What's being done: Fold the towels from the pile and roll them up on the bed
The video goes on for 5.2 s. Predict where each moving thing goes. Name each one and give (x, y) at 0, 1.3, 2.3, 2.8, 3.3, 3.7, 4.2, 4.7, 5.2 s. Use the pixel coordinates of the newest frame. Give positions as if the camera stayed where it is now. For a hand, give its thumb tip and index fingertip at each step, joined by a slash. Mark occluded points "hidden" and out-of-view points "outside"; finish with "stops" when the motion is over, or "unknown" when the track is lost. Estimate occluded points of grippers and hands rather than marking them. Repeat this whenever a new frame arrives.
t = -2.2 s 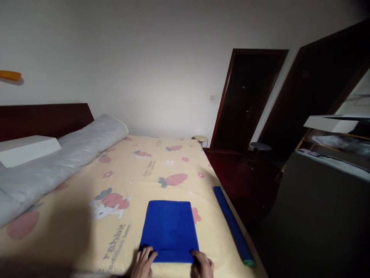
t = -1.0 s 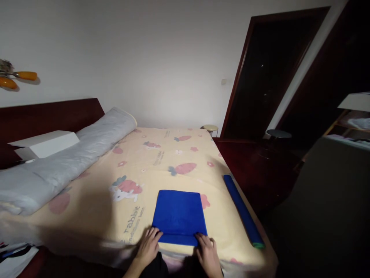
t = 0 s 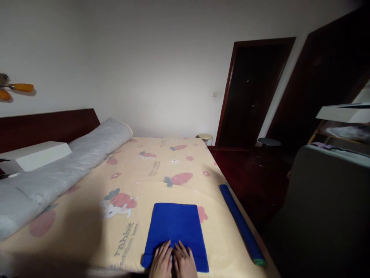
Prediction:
blue towel: (175, 235) (175, 234) (176, 227) (175, 227) (176, 227) (176, 226) (175, 228) (176, 226) (175, 233)
left hand: (167, 257)/(172, 248) (152, 277)/(166, 259) (165, 243)/(168, 237) (163, 242)/(166, 232) (165, 239)/(168, 228) (172, 241)/(176, 228) (153, 252)/(162, 241) (147, 250)/(160, 240) (153, 259)/(162, 245)
right hand: (177, 256)/(172, 248) outside/(192, 262) (185, 247)/(181, 238) (183, 241)/(181, 234) (183, 237)/(182, 229) (177, 237)/(174, 229) (195, 251)/(190, 241) (195, 252)/(191, 243) (195, 263)/(189, 250)

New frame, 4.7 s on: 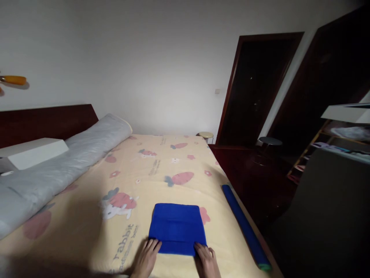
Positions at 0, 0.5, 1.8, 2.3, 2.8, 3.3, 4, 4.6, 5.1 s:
blue towel: (177, 229) (176, 236) (176, 231) (177, 230) (177, 231) (177, 231) (177, 232) stops
left hand: (147, 254)/(161, 243) (154, 263)/(163, 248) (169, 248)/(173, 237) (166, 246)/(172, 236) (170, 242)/(174, 231) (156, 238)/(160, 226) (154, 254)/(163, 244) (155, 249)/(163, 236) (171, 246)/(175, 234)
right hand: (197, 256)/(193, 246) (198, 268)/(191, 254) (183, 254)/(176, 243) (178, 245)/(175, 236) (182, 239)/(180, 229) (192, 237)/(190, 226) (201, 257)/(193, 243) (198, 251)/(191, 247) (178, 248)/(175, 235)

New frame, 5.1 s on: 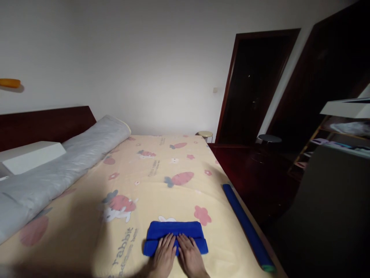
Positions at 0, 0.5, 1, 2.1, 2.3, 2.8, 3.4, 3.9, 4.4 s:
blue towel: (175, 236) (175, 236) (175, 234) (176, 228) (175, 226) (176, 226) (176, 226) (176, 226) (187, 243)
left hand: (172, 248)/(176, 236) (172, 243)/(175, 231) (174, 251)/(178, 236) (160, 229)/(164, 219) (171, 235)/(176, 222) (160, 236)/(164, 218) (152, 230)/(160, 218) (154, 241)/(160, 231) (183, 262)/(185, 249)
right hand: (179, 250)/(176, 237) (176, 242)/(175, 231) (181, 251)/(177, 236) (193, 230)/(189, 217) (177, 237)/(173, 224) (188, 234)/(184, 217) (199, 232)/(192, 218) (197, 218)/(191, 213) (188, 231)/(185, 222)

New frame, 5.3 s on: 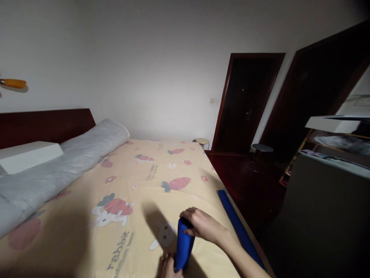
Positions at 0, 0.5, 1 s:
blue towel: (184, 244) (210, 230) (220, 193)
right hand: (185, 235)/(181, 224) (212, 212)/(206, 197) (224, 180)/(222, 172)

